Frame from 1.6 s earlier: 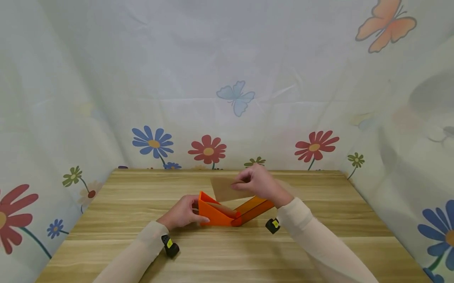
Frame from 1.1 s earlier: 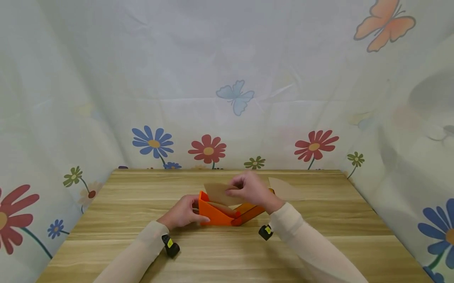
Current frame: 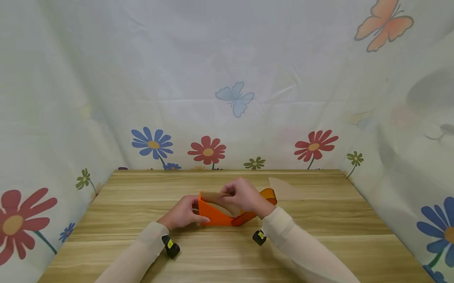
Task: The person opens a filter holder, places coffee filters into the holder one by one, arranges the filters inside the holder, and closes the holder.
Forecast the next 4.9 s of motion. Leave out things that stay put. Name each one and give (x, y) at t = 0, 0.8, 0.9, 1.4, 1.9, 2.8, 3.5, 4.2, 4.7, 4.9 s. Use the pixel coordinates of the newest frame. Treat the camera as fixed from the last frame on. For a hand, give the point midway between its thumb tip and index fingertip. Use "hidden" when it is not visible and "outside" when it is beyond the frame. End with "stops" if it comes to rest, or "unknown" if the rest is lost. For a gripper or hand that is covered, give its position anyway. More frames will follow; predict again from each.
right hand: (223, 199) (223, 196) (224, 197) (225, 203) (224, 206) (226, 210) (233, 193) (270, 168) (282, 177) (286, 181)

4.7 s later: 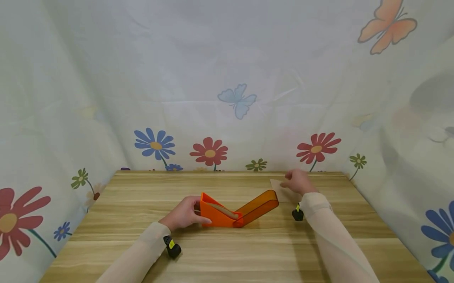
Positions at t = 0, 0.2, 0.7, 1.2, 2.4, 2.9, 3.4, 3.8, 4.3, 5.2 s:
brown paper coffee filter: (284, 191) (284, 191) (283, 191) (283, 191) (284, 191) (282, 190) (281, 190) (281, 190) (287, 189) (281, 178)
right hand: (284, 179) (288, 183) (289, 186) (288, 190) (290, 191) (288, 186) (286, 185) (286, 185) (289, 181) (282, 173)

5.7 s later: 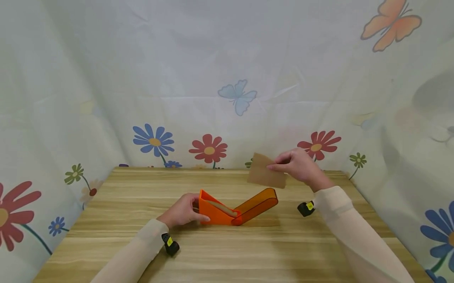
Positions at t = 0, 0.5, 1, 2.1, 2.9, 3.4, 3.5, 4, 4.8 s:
brown paper coffee filter: (267, 171) (249, 171) (236, 184) (222, 198) (219, 201) (218, 204) stops
right hand: (272, 168) (254, 167) (240, 180) (224, 195) (223, 202) stops

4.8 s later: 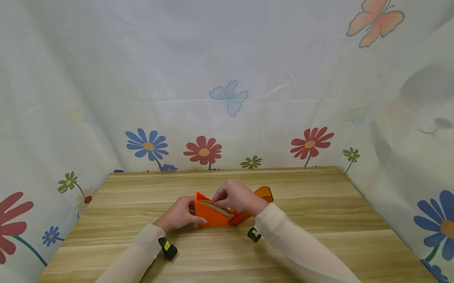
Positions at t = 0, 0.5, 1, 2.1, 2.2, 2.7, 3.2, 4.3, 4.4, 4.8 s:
orange filter holder with hinged lid: (216, 218) (216, 217) (217, 218) (217, 217) (217, 217) (219, 215) (221, 212) (223, 206) stops
right hand: (217, 203) (225, 199) (246, 186) (270, 194) (269, 194) (258, 187) (240, 183) (217, 187) stops

